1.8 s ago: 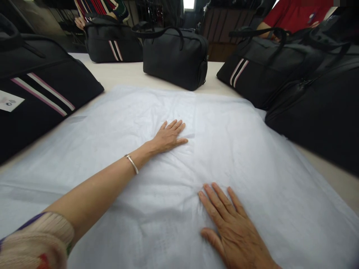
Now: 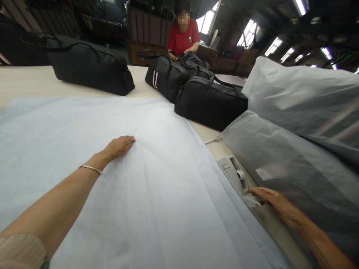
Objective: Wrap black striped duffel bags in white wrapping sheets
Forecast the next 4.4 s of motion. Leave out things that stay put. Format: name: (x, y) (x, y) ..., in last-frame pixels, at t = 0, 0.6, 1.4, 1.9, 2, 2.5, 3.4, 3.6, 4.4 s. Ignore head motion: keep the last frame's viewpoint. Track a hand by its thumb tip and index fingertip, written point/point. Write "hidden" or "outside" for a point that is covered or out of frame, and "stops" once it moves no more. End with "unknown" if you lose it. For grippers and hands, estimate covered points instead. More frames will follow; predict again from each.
left hand: (133, 143)/(136, 140) (132, 144)/(136, 142) (127, 139)/(133, 133) (128, 139)/(134, 135) (128, 138)/(133, 135) (133, 183)/(131, 174) (137, 184)/(133, 166) stops

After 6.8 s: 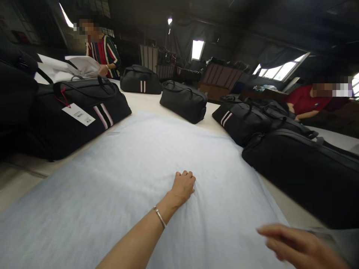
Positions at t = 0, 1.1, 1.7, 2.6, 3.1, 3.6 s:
left hand: (193, 189)/(193, 183) (194, 190)/(193, 184) (192, 190)/(193, 182) (201, 183)/(195, 175) (201, 178)/(197, 176) (196, 186)/(196, 161)

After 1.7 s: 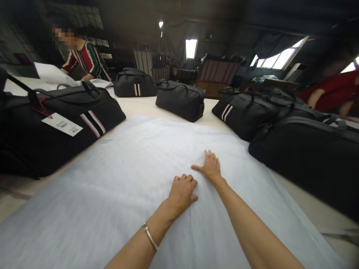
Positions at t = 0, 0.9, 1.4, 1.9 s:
left hand: (196, 197)/(196, 188) (205, 188)/(199, 179) (204, 183)/(200, 180) (200, 191)/(198, 163)

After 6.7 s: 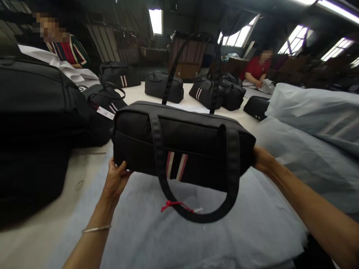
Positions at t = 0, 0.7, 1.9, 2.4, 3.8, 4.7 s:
black striped duffel bag: (182, 146) (178, 145) (192, 151) (192, 152) (191, 152) (195, 150)
left hand: (129, 166)/(121, 160) (146, 166)/(138, 163) (169, 225)/(170, 208) (216, 169)/(215, 164) (167, 154)/(168, 157) (220, 161)/(218, 168)

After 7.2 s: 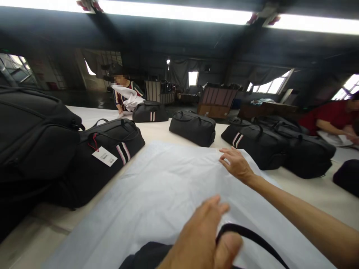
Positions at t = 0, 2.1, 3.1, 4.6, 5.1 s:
white wrapping sheet: (182, 198) outside outside hidden outside

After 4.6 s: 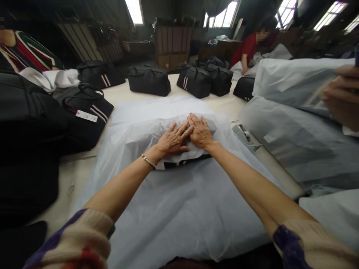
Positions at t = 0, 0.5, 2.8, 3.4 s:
white wrapping sheet: (177, 168) (179, 178) (145, 145) (159, 141)
right hand: (187, 128)/(187, 117) (226, 261)/(213, 238) (187, 114)/(195, 118) (187, 114)/(193, 118)

